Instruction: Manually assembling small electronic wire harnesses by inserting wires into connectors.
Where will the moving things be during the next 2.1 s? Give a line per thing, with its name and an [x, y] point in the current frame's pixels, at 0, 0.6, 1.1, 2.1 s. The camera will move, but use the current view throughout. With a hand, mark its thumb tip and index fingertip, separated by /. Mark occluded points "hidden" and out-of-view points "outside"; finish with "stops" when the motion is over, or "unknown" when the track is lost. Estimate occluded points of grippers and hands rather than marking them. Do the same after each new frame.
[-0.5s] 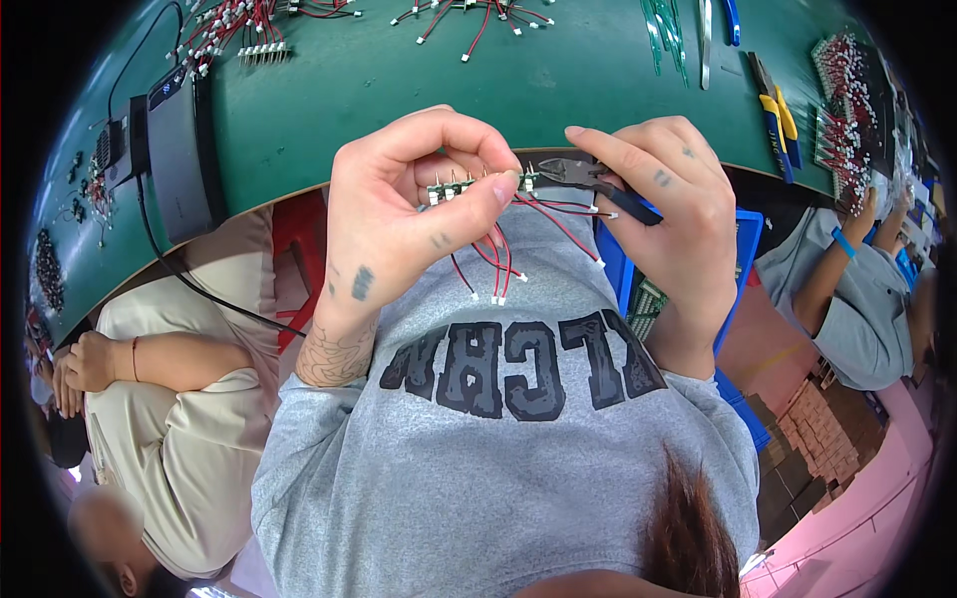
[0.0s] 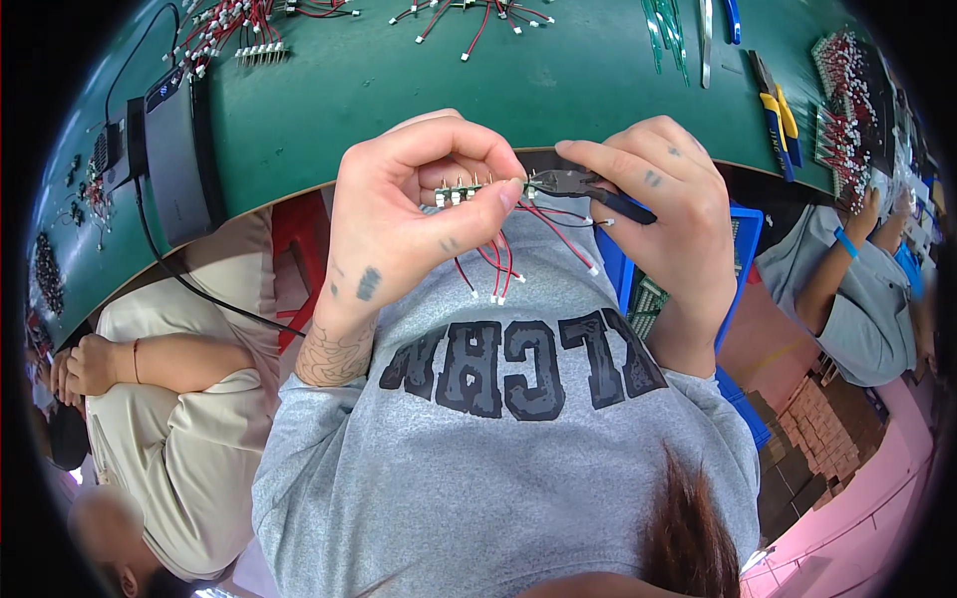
black-handled cutting pliers: [589, 187] [611, 94] [606, 134] [576, 177]
circuit board strip with red wires: [481, 194] [464, 162] [468, 136] [479, 167]
small circuit board with single red-black lead: [550, 208] [586, 88] [521, 49] [521, 49]
left hand: [506, 198]/[509, 175] [458, 165]/[471, 137] [451, 137]/[454, 107] [473, 164]/[480, 145]
right hand: [609, 202]/[568, 148] [585, 132]/[565, 92] [602, 133]/[583, 87] [557, 202]/[528, 168]

